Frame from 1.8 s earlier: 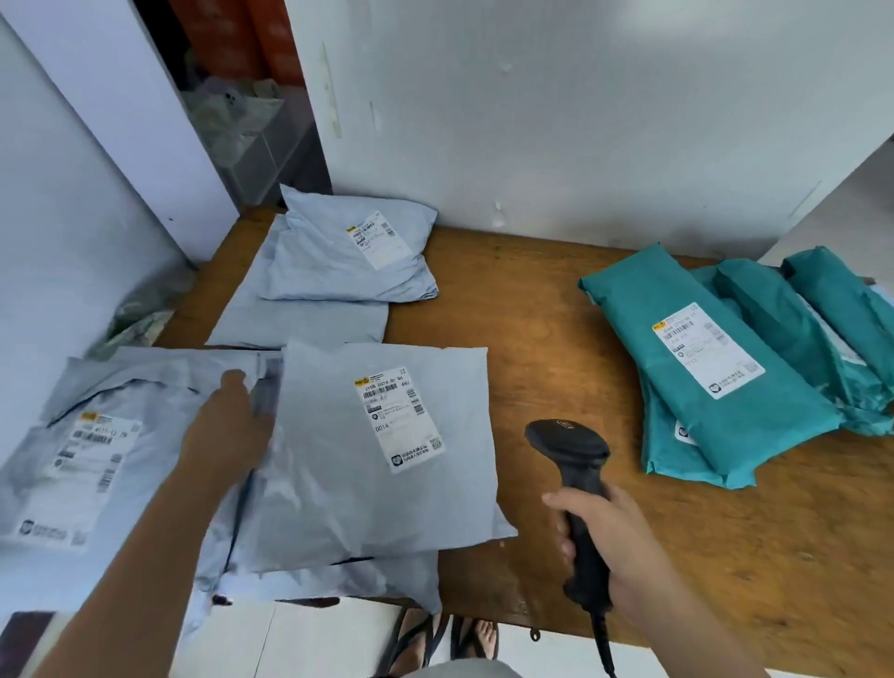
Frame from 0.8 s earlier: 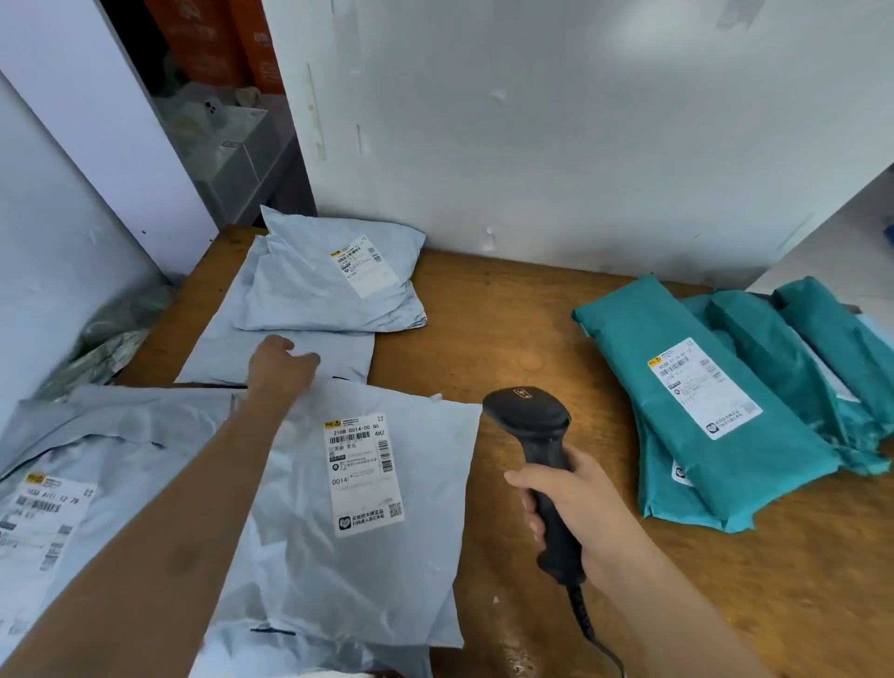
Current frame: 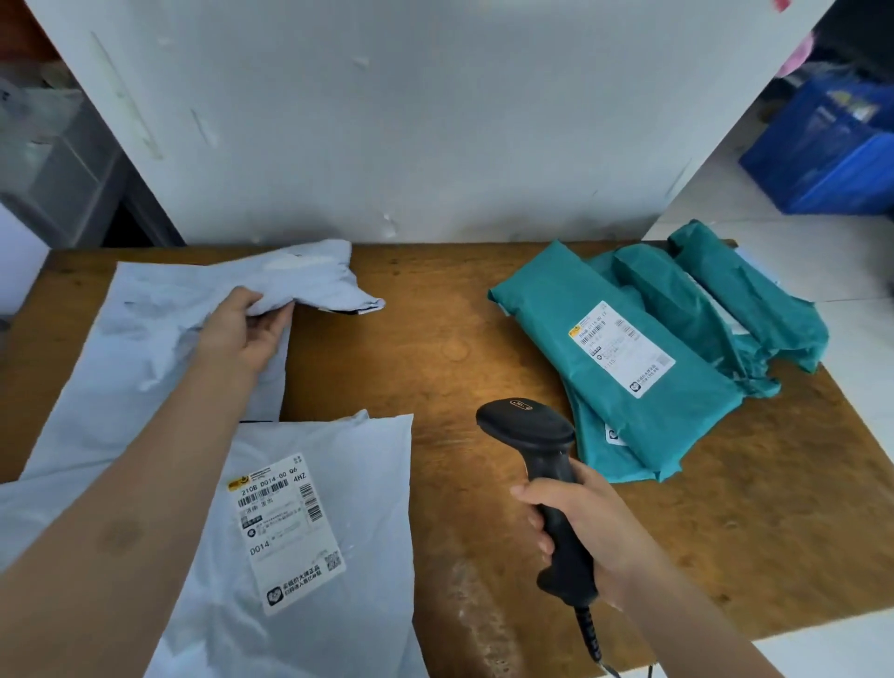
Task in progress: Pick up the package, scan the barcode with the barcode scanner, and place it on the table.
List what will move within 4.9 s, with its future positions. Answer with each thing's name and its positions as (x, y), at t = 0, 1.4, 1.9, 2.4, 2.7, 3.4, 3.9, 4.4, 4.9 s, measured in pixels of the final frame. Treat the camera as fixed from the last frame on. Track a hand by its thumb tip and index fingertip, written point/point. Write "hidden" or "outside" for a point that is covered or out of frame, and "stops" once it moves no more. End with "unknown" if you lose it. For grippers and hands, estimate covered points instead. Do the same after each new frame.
black barcode scanner: (548, 482) (640, 594) (641, 591) (627, 582) (633, 580) (673, 525) (590, 510) (533, 482) (453, 480)
gray mailer package: (272, 291) (497, 519) (496, 520) (499, 518) (500, 518) (485, 530) (246, 615) stops
flat gray mailer package with flap: (126, 370) (126, 370) (126, 370) (126, 370) (126, 370) (126, 370) (126, 370) (126, 370) (181, 356)
left hand: (267, 291)/(265, 281) (454, 564)/(432, 565) (450, 557)/(429, 561) (449, 561)/(421, 544) (447, 556)/(412, 541) (481, 522)/(465, 485) (118, 575)/(50, 531) (152, 414)/(116, 400) (174, 402)/(125, 418)
right hand: (508, 493)/(524, 489) (606, 620)/(612, 605) (607, 620)/(608, 594) (608, 619)/(598, 588) (611, 618)/(605, 588) (621, 547)/(639, 541) (544, 527)/(569, 529) (488, 499)/(511, 497) (414, 508)/(434, 504)

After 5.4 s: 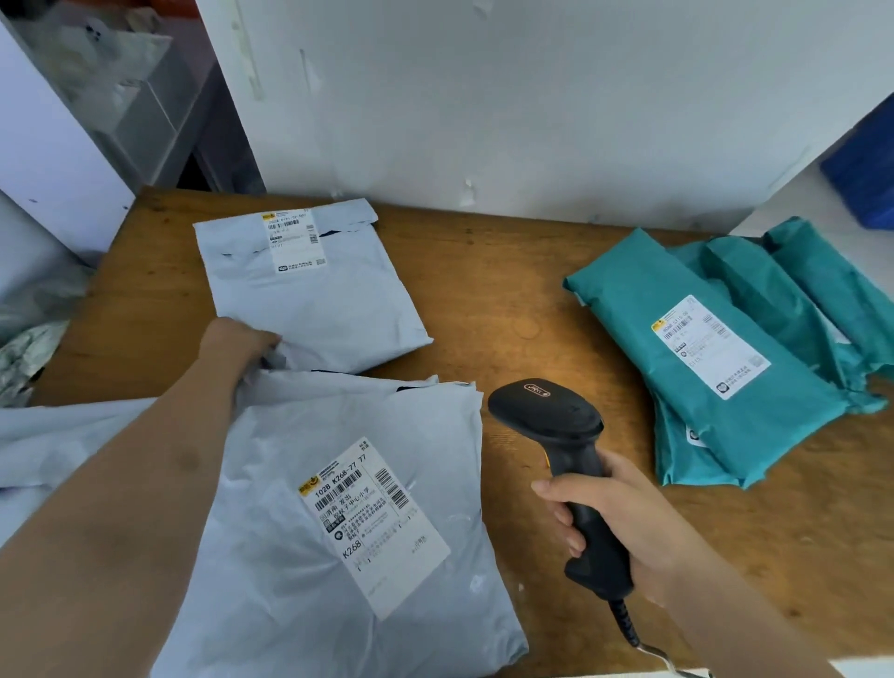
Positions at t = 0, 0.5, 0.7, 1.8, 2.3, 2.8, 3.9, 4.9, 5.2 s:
black barcode scanner: (576, 468) (727, 504) outside (717, 522) (690, 508) (813, 519) (685, 519) outside outside
flat gray mailer package with flap: (307, 289) (510, 314) (556, 431) (576, 538) (566, 538) (585, 486) (344, 534) (312, 525) (312, 525)
left hand: (280, 338)/(265, 346) (450, 356)/(454, 331) (517, 491)/(522, 456) (517, 496)/(513, 516) (525, 496)/(500, 500) (593, 477)/(557, 436) (317, 541)/(277, 477) (704, 391)/(691, 404) (741, 393)/(686, 397)
right hand: (527, 491)/(553, 488) (674, 529)/(687, 515) (853, 640)/(831, 611) (668, 526)/(690, 526) (647, 515)/(664, 512) (741, 509)/(765, 516) (631, 530)/(656, 530) outside outside

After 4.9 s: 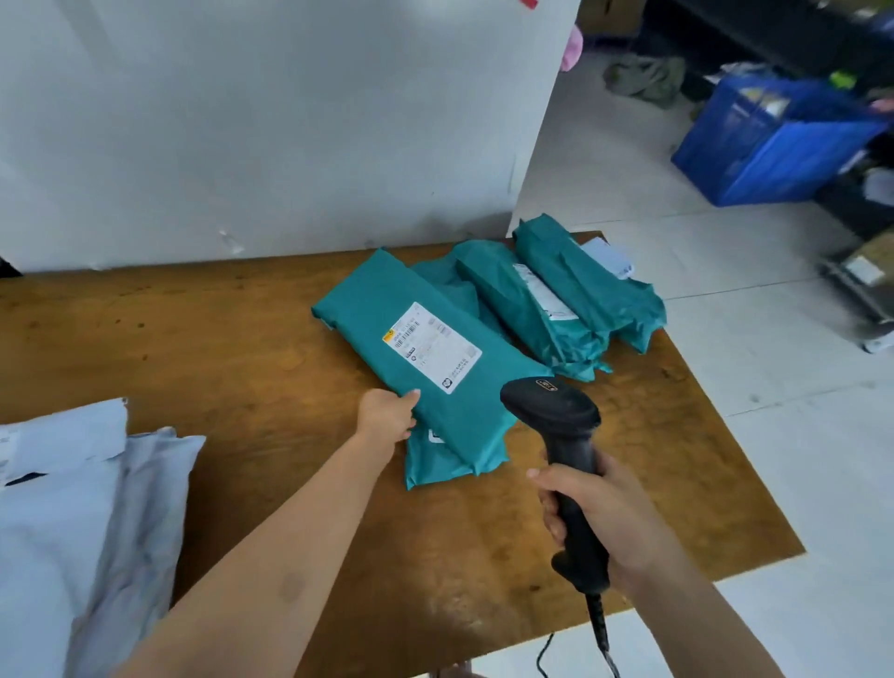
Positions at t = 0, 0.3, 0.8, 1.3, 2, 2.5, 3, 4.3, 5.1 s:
black barcode scanner: (570, 468) (626, 457) (547, 496) (433, 536) (454, 524) (523, 505) (612, 514) (516, 520) (543, 494)
large teal package: (430, 350) (433, 352) (390, 485) (380, 491) (330, 497) (256, 393) stops
medium teal package: (444, 454) (444, 454) (444, 454) (444, 454) (444, 454) (444, 454) (439, 387) (399, 455) (256, 547)
left hand: (420, 390)/(415, 405) (459, 384)/(431, 398) (370, 527)/(359, 515) (355, 550)/(328, 519) (253, 556)/(250, 540) (398, 466)/(376, 452) (437, 440)/(425, 437) (393, 495)/(387, 506) (408, 434)/(407, 417)
right hand: (523, 473)/(534, 468) (580, 463)/(592, 461) (504, 517)/(520, 511) (391, 555)/(400, 550) (410, 543)/(424, 540) (477, 517)/(494, 518) (564, 516)/(578, 514) (473, 532)/(483, 527) (498, 502)/(509, 497)

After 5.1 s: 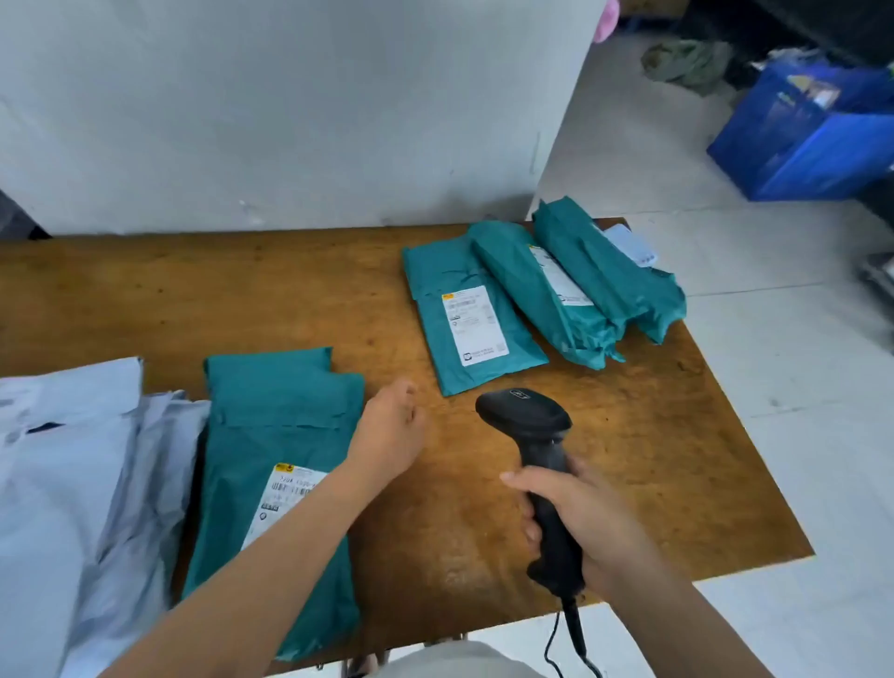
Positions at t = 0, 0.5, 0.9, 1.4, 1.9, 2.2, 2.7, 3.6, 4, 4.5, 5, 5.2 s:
black barcode scanner: (542, 472) (630, 480) (552, 483) (478, 500) (490, 508) (488, 508) (443, 519) (780, 437) (661, 457) (593, 463) (611, 469) (632, 468)
teal package with taped flap: (468, 315) (466, 313) (433, 389) (412, 428) (417, 428) (348, 442) (282, 464) (259, 474) stops
long crumpled teal package: (549, 294) (549, 294) (549, 294) (549, 294) (549, 294) (549, 294) (549, 294) (550, 309) (523, 429) (502, 444) (449, 438) (445, 429)
left hand: (411, 408)/(412, 392) (463, 355)/(445, 361) (418, 443)/(421, 448) (399, 499)/(377, 489) (410, 469)/(400, 472) (308, 471)/(320, 455) (323, 502)/(311, 443) (560, 346)/(551, 348) (500, 478)/(489, 483) (492, 470)/(482, 484) (403, 461)/(401, 477) (432, 456)/(385, 426)
right hand: (496, 478)/(507, 474) (580, 472)/(594, 470) (506, 484)/(520, 481) (437, 515)/(447, 510) (448, 521)/(462, 516) (444, 523)/(458, 521) (397, 535)/(417, 535) (735, 441)/(745, 438) (627, 476)/(638, 469) (557, 478)/(557, 467) (571, 481)/(584, 482) (590, 482)/(606, 483)

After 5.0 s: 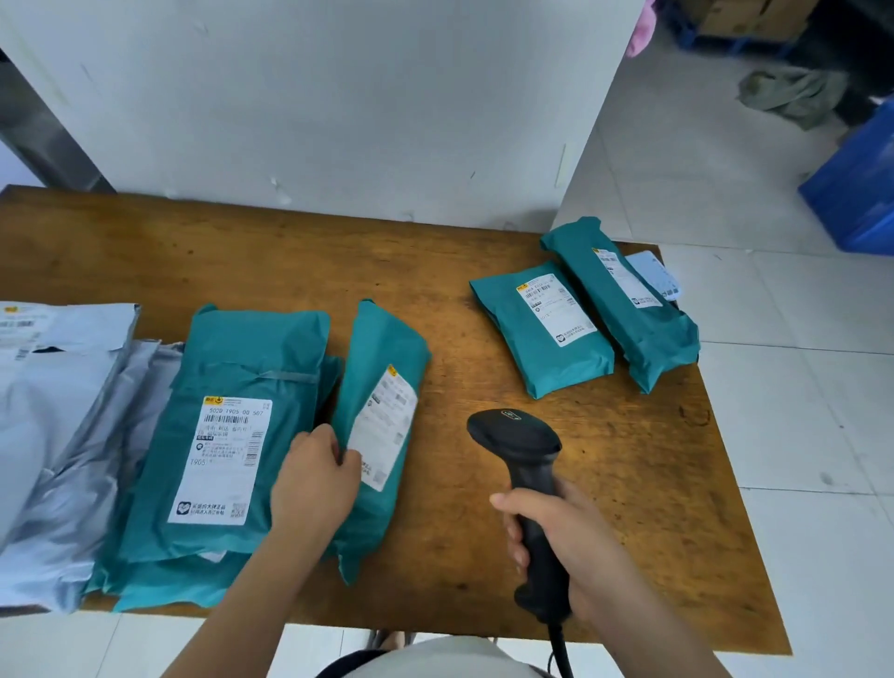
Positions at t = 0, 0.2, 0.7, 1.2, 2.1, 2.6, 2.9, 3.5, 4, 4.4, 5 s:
black barcode scanner: (531, 496) (557, 499) (725, 489) (651, 468) (569, 477) (574, 487) (578, 488) (616, 501) (613, 510) (605, 505) (647, 483)
long crumpled teal package: (377, 431) (372, 421) (383, 404) (383, 404) (383, 404) (375, 418) (365, 427) (479, 446) (455, 442) (455, 442) (382, 423)
small teal package: (545, 327) (545, 327) (558, 319) (522, 406) (491, 440) (461, 451) (461, 451) (461, 451) (376, 448) (429, 413) (429, 413)
left hand: (344, 446)/(336, 461) (371, 447)/(332, 408) (550, 351)/(514, 362) (496, 452)/(501, 455) (472, 455)/(453, 470) (378, 441)/(337, 407) (335, 411)/(323, 427) (435, 394)/(417, 418) (371, 444)/(363, 453) (374, 354)/(355, 326) (439, 421)/(410, 362)
right hand: (486, 500)/(500, 504) (505, 505)/(523, 510) (655, 485)/(671, 498) (594, 475)/(610, 480) (523, 482)/(531, 476) (527, 494)/(537, 494) (530, 494)/(541, 493) (561, 504)/(577, 509) (557, 510)/(576, 517) (550, 505)/(566, 510) (589, 481)/(596, 485)

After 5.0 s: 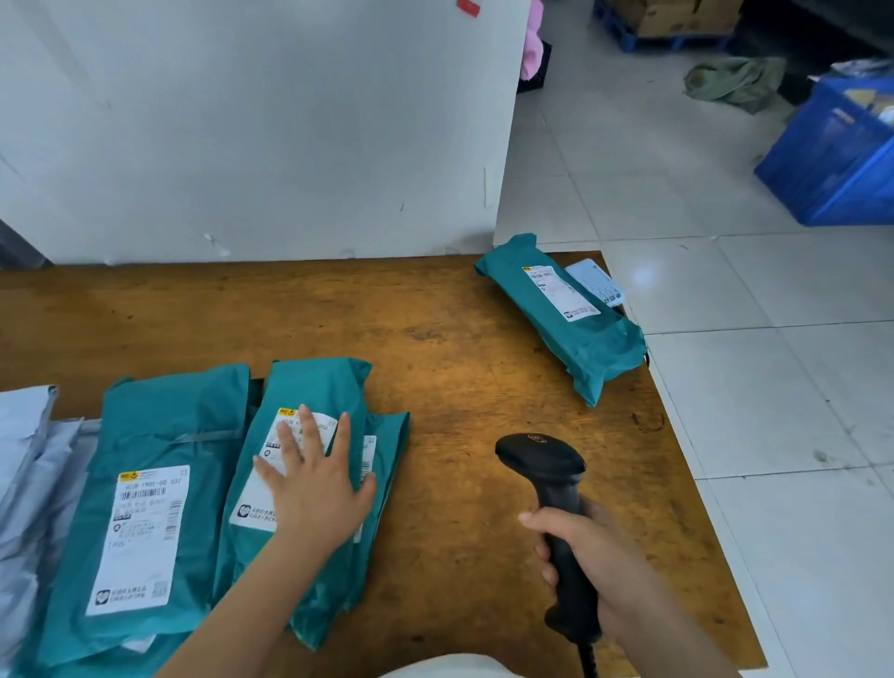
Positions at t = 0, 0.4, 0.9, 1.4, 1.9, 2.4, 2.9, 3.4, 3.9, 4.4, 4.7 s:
black barcode scanner: (559, 517) (628, 474) (720, 494) (543, 509) (517, 516) (527, 520) (534, 519) (589, 474) (587, 497) stops
long crumpled teal package: (298, 482) (283, 487) (283, 487) (283, 487) (283, 487) (283, 487) (283, 487) (283, 487) (283, 487) (264, 621) (260, 616)
long teal package: (563, 310) (563, 310) (567, 312) (440, 466) (437, 473) (440, 475) (440, 473) (424, 457) (272, 469) (296, 459) (293, 455)
left hand: (374, 466)/(340, 408) (531, 368)/(499, 364) (566, 342)/(562, 347) (412, 512)/(407, 525) (407, 499)/(399, 516) (417, 494)/(400, 504) (414, 493)/(403, 506) (377, 451)/(377, 483) (204, 467)/(219, 474) (294, 451)/(315, 450) (279, 439)/(307, 431)
right hand: (513, 518)/(523, 520) (579, 473)/(592, 479) (666, 481)/(684, 496) (497, 519)/(521, 524) (469, 524)/(489, 529) (480, 525)/(500, 545) (486, 523)/(504, 536) (568, 502)/(596, 479) (463, 455)/(513, 409) (330, 437)/(310, 447) (324, 434)/(309, 445)

